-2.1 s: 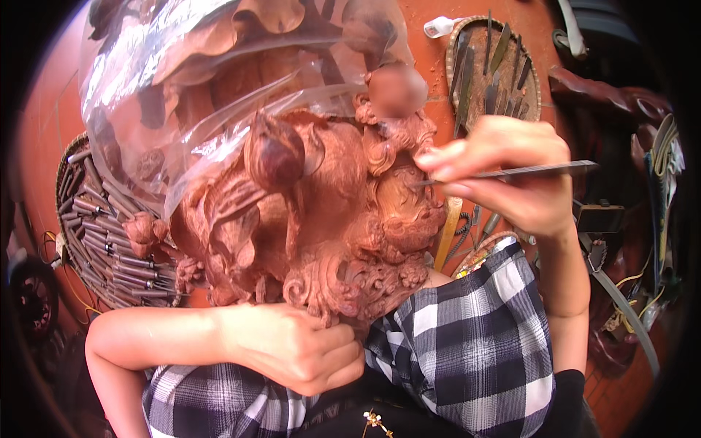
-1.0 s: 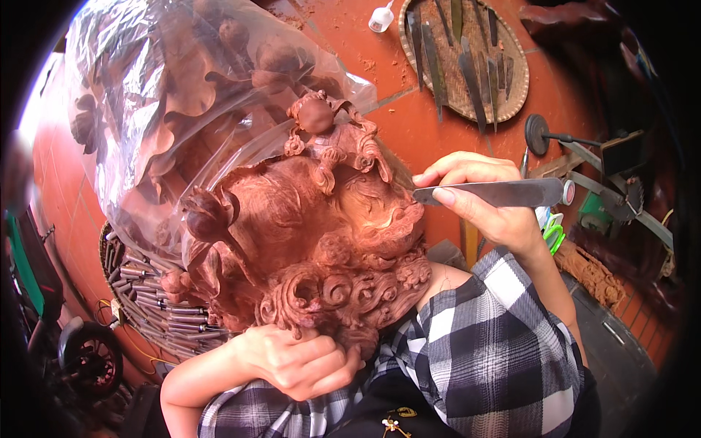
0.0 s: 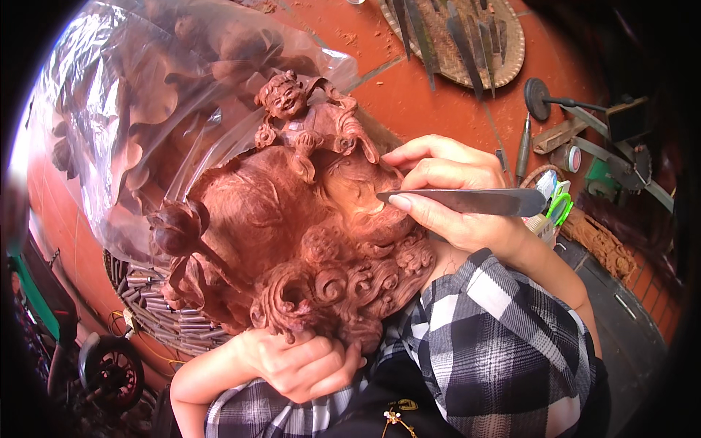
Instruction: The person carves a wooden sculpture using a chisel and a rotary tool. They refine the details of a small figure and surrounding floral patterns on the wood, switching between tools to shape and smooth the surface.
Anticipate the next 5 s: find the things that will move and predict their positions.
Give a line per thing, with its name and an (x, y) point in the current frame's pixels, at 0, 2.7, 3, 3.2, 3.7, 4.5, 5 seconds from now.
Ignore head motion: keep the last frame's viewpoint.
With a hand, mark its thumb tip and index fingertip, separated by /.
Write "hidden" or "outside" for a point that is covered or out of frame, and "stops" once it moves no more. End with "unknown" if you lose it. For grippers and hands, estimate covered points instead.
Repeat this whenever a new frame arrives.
carved wooden sculpture partly wrapped in plastic: (241, 170) (228, 161) (240, 165) (246, 162) (227, 180) (241, 173) (242, 170)
short wide steel scraper with rounded end: (466, 201) (450, 59) stops
long tapered dark steel chisel blade: (487, 53) (487, 53) (487, 53) (487, 53) (533, 51) (500, 182) (499, 189)
left hand: (341, 347)/(350, 347) (313, 345)/(329, 340) (345, 345)/(346, 342) (340, 343)/(347, 341) (334, 347)/(345, 343) (340, 347)/(351, 342) (343, 345)/(351, 341)

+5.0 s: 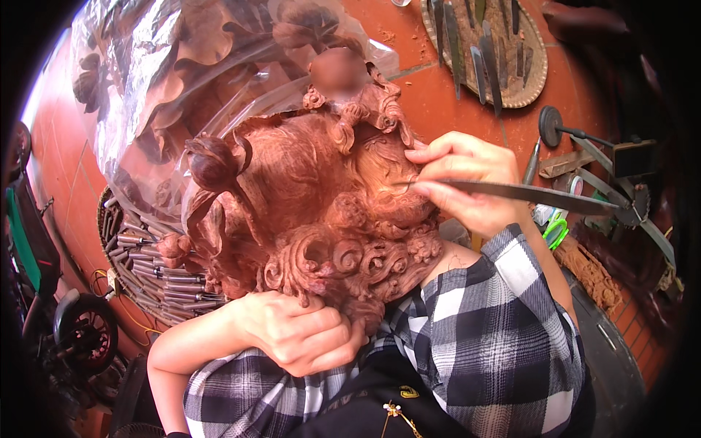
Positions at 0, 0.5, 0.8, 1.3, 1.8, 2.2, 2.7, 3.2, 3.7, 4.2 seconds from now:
long tapered dark steel chisel blade: (509, 192) (503, 201) (505, 193) (515, 166) (506, 187) (504, 193) (575, 173) (559, 165) (564, 116) (524, 78)
right hand: (420, 191)/(418, 176) (418, 187)/(417, 179) (421, 185)/(419, 173) (418, 169)/(421, 159) (422, 179)/(417, 169) (426, 179)/(423, 174) (515, 156)/(519, 133) (499, 159)/(484, 146) (510, 116)/(506, 103) (512, 107)/(518, 103)

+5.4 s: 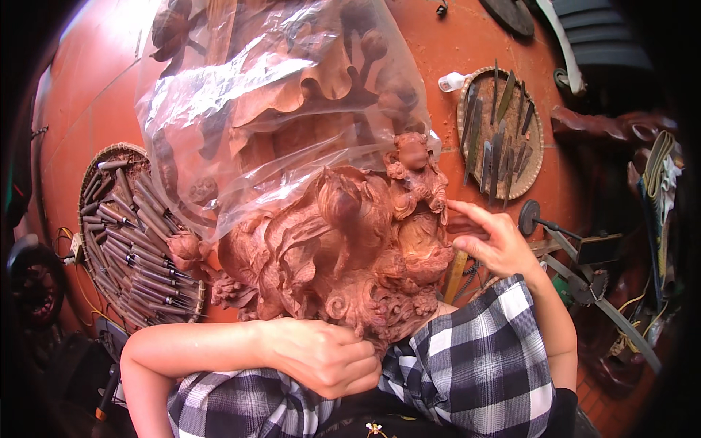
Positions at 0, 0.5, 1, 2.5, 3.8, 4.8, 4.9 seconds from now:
carved wooden sculpture partly wrapped in plastic: (301, 175) (304, 176) (302, 175) (309, 172) (304, 180) (304, 191) (303, 192)
long tapered dark steel chisel blade: (509, 173) (509, 173) (509, 173) (540, 123) (532, 290) (540, 259) (545, 248)
left hand: (353, 371)/(349, 365) (357, 374)/(353, 367) (344, 370)/(351, 363) (362, 370)/(353, 365) (371, 369)/(365, 360) stops
right hand: (452, 243)/(448, 206) (441, 268)/(445, 228) (465, 216)/(457, 204) (541, 130)/(537, 134) (436, 202)/(445, 204) (427, 197)/(433, 198) (428, 196)/(434, 197)

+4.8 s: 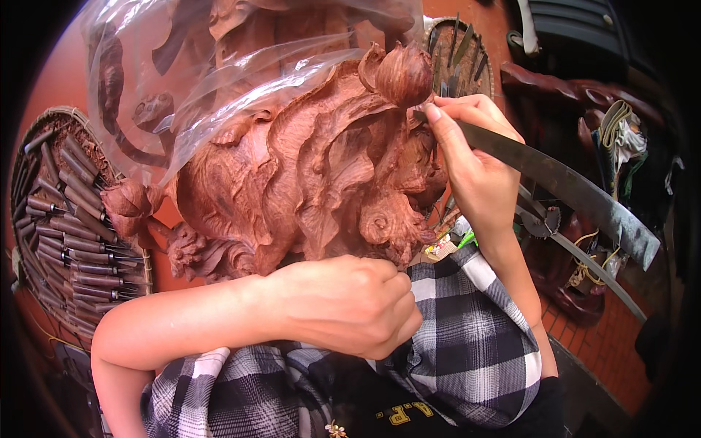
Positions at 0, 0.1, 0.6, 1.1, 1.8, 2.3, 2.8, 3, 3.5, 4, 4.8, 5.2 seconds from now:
long tapered dark steel chisel blade: (542, 171) (547, 161) (540, 170) (538, 176) (544, 160) (545, 148) (541, 139) (543, 143) (556, 134) (554, 131) (553, 135) (552, 102)
left hand: (380, 317)/(374, 307) (379, 319)/(375, 309) (373, 312)/(373, 303) (373, 313)/(375, 302) (370, 313)/(379, 301) (372, 313)/(377, 304) (370, 313)/(380, 301) (373, 307)/(381, 299) (373, 301)/(383, 295) (375, 312)/(376, 301) stops
right hand: (426, 109)/(429, 112) (428, 108)/(430, 111) (426, 109)/(431, 110) (422, 114)/(428, 111) (423, 118)/(426, 109) (423, 119)/(430, 107) (425, 116)/(430, 105) (418, 107)/(426, 103) (416, 107)/(426, 107) (424, 106)/(430, 108) (419, 96)/(431, 98) (416, 95)/(428, 98)

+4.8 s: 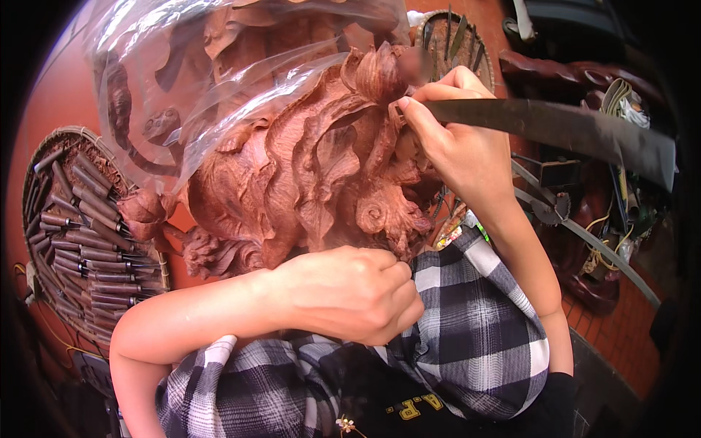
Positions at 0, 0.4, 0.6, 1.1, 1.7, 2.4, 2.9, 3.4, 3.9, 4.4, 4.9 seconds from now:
carved wooden sculpture partly wrapped in plastic: (272, 112) (268, 110) (269, 111) (270, 115) (271, 120) (271, 87) (253, 93) (263, 93) (263, 91) (291, 70) (284, 68)
long tapered dark steel chisel blade: (545, 122) (541, 88) (545, 113) (538, 133) (535, 141) (557, 169) (482, 220) (502, 217) (495, 216) (466, 100) (466, 104)
left hand: (381, 303)/(384, 294) (381, 303)/(383, 294) (380, 301)/(385, 293) (377, 304)/(385, 292) (375, 307)/(384, 295) (373, 306)/(377, 296) (366, 314)/(380, 296) (376, 302)/(390, 294) (377, 303)/(389, 294) (356, 298)/(373, 291) (354, 301)/(368, 294)
right hand: (410, 95)/(423, 96) (408, 94)/(420, 96) (412, 92)/(424, 96) (412, 105)/(419, 106) (412, 108)/(420, 105) (477, 118)/(471, 130) (410, 162)/(418, 150) (406, 144)/(412, 139) (405, 143)/(409, 139) (447, 106)/(451, 107) (421, 92)/(422, 105)

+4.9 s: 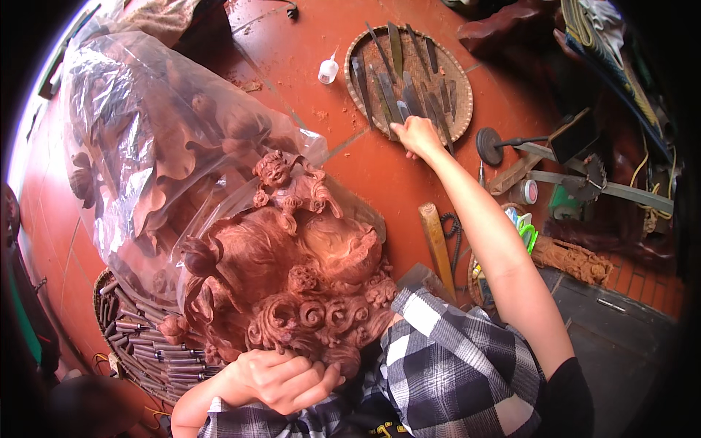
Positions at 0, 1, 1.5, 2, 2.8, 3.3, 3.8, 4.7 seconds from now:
carved wooden sculpture partly wrapped in plastic: (214, 214) (223, 232) (219, 235) (218, 237) (220, 241) stops
short wide steel scraper with rounded end: (405, 116) (432, 186) (360, 254) (353, 239) (348, 231) (346, 232) (344, 240) (335, 237)
left hand: (329, 371)/(334, 365) (342, 367)/(342, 363) (347, 371)/(341, 364) stops
right hand: (395, 125)/(404, 137) (426, 145)/(414, 159) (326, 227)/(329, 223) (316, 220)/(318, 215) (309, 215)/(315, 212) (309, 217)/(315, 213) (311, 216)/(314, 213) (306, 222)/(308, 215)

